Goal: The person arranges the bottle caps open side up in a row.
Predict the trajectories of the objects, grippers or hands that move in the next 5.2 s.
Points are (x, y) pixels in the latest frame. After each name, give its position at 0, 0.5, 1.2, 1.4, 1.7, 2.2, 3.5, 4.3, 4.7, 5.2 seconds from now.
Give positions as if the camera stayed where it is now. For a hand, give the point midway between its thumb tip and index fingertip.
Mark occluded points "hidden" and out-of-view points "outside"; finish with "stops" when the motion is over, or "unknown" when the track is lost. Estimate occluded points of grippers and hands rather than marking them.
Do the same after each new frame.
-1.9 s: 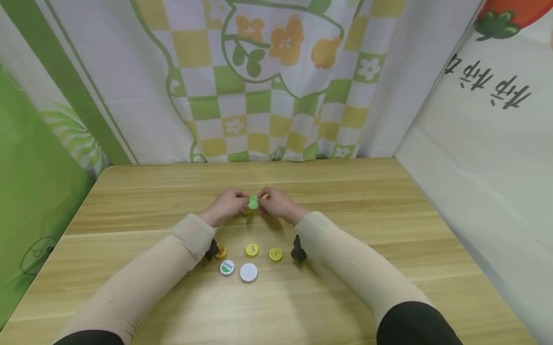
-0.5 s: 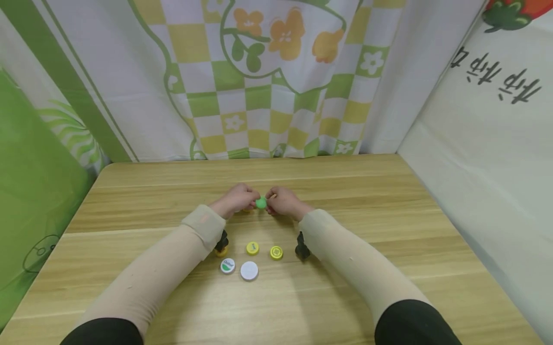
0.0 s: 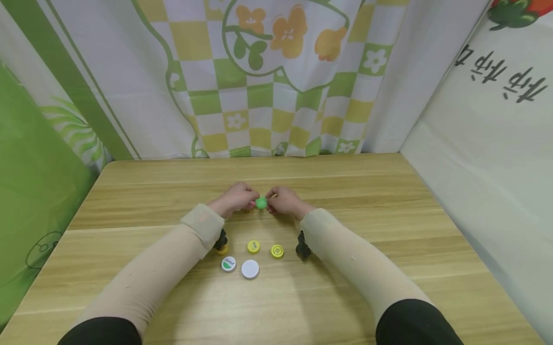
orange-yellow bottle cap: (223, 249) (223, 249) (223, 249) (223, 249) (223, 249) (223, 249) (226, 243) (228, 239) (228, 232) (231, 219)
wooden toothpick: (272, 196) (270, 197) (271, 197) (269, 197) (255, 203) (234, 226) (231, 234) hidden hidden (241, 211)
wooden toothpick: hidden hidden hidden hidden (236, 212) (220, 233) (219, 241) (221, 238) hidden hidden
left hand: (262, 198) (260, 199) (255, 197) (252, 201) (241, 207) (223, 223) (225, 235) (225, 233) (228, 230) (232, 218)
right hand: (270, 200) (269, 201) (269, 199) (267, 199) (255, 206) (236, 230) (234, 242) (235, 241) (235, 233) (239, 217)

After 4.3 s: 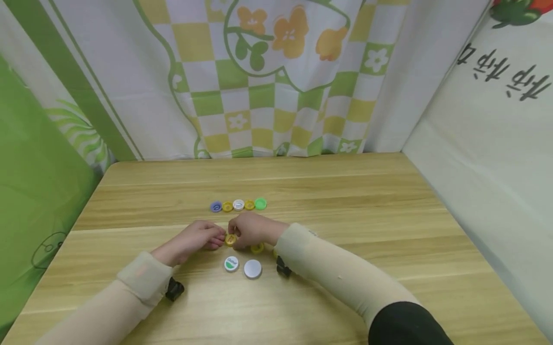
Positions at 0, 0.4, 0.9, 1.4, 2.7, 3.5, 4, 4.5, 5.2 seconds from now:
orange-yellow bottle cap: (231, 239) (230, 232) (233, 219) (241, 208) (270, 199) stops
wooden toothpick: hidden hidden (244, 211) (251, 201) (281, 194) stops
left hand: (227, 233) (230, 230) (235, 218) (241, 205) (271, 195) (275, 198) (273, 197) stops
right hand: (238, 241) (238, 233) (241, 217) (250, 206) (278, 198) (283, 201) stops

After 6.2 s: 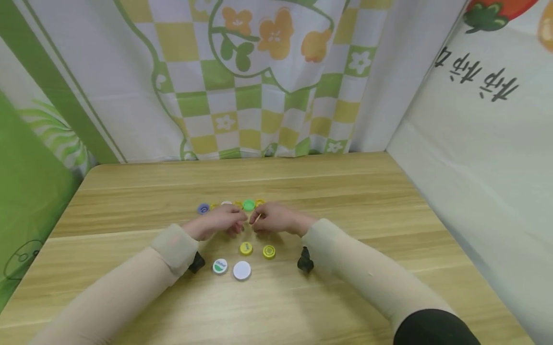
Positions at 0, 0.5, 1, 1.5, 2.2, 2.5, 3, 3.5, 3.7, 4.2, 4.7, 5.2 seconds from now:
yellow bottle cap: (246, 248) (246, 248) (245, 244) (245, 238) (243, 230) (247, 223) (251, 210) (253, 203) (255, 201) (265, 200) (270, 201) (273, 199)
wooden toothpick: (256, 220) (252, 241) hidden hidden (252, 222) (255, 216) (260, 207) (265, 197) (268, 197) (277, 195) stops
left hand: (250, 220) (249, 233) (248, 231) (248, 228) (248, 229) (251, 225) (250, 209) (253, 199) (255, 198) (264, 194) (271, 196) (274, 191)
right hand: (258, 226) (256, 245) (255, 245) (254, 240) (252, 228) (254, 220) (258, 206) (263, 200) (265, 199) (275, 199) (280, 200) (282, 200)

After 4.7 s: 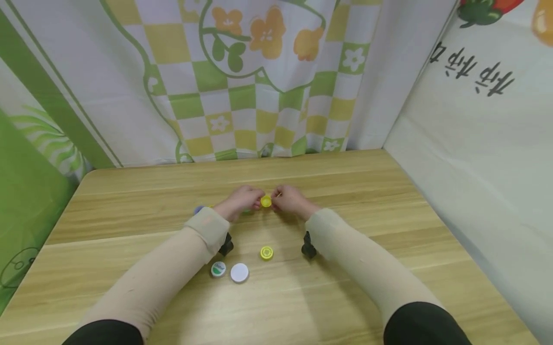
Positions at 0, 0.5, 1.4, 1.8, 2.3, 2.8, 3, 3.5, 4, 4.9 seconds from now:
yellow bottle cap with ring logo: (266, 253) (266, 253) (266, 253) (266, 253) (266, 253) (266, 253) (266, 253) (267, 253) (266, 252) (265, 232)
wooden toothpick: (277, 196) (278, 195) (278, 196) (276, 197) (279, 197) (276, 222) (276, 230) (275, 243) hidden hidden
left hand: (267, 196) (270, 192) (270, 194) (269, 195) (269, 199) (263, 231) (264, 235) (265, 241) (268, 245) (266, 232)
right hand: (276, 201) (279, 200) (279, 202) (278, 203) (280, 202) (277, 227) (277, 237) (276, 254) (274, 254) (273, 233)

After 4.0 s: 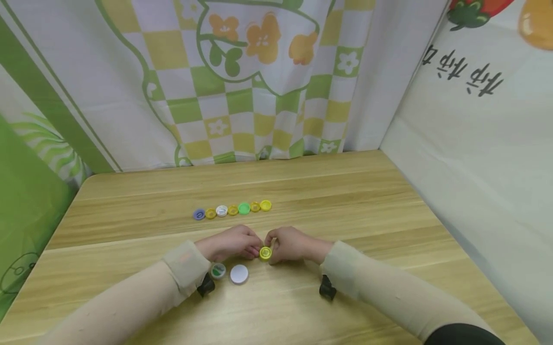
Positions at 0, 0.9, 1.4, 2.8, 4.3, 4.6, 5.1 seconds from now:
yellow bottle cap with ring logo: (265, 253) (264, 233) (265, 225) (274, 205) stops
left hand: (266, 246) (265, 233) (268, 225) (274, 202) stops
right hand: (273, 255) (271, 234) (273, 227) (283, 206) (286, 201) stops

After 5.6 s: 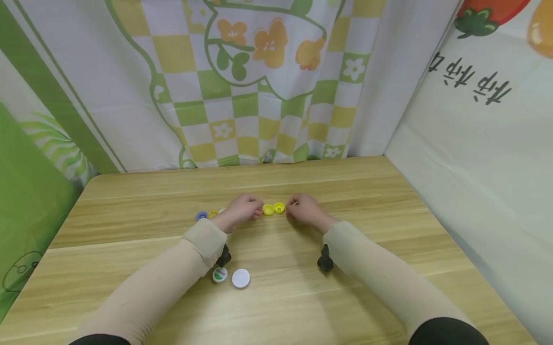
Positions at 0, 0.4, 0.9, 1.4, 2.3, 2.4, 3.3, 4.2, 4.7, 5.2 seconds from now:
white bottle cap with green logo: (219, 275) (219, 275) (219, 275) (219, 275) (223, 263) (224, 261) (229, 240) (248, 209) (260, 203) (271, 200)
wooden toothpick: (291, 205) (270, 221) (248, 239) (229, 255) hidden hidden (239, 232) (260, 205) (272, 201) (283, 197)
wooden toothpick: hidden (253, 225) (223, 247) (212, 266) hidden hidden hidden hidden hidden hidden
left hand: (267, 206) (254, 218) (227, 240) (216, 261) (224, 259) (224, 257) (232, 239) (249, 206) (260, 201) (271, 196)
right hand: (290, 209) (269, 227) (248, 247) (229, 262) (232, 265) (232, 263) (238, 240) (257, 209) (269, 202) (280, 198)

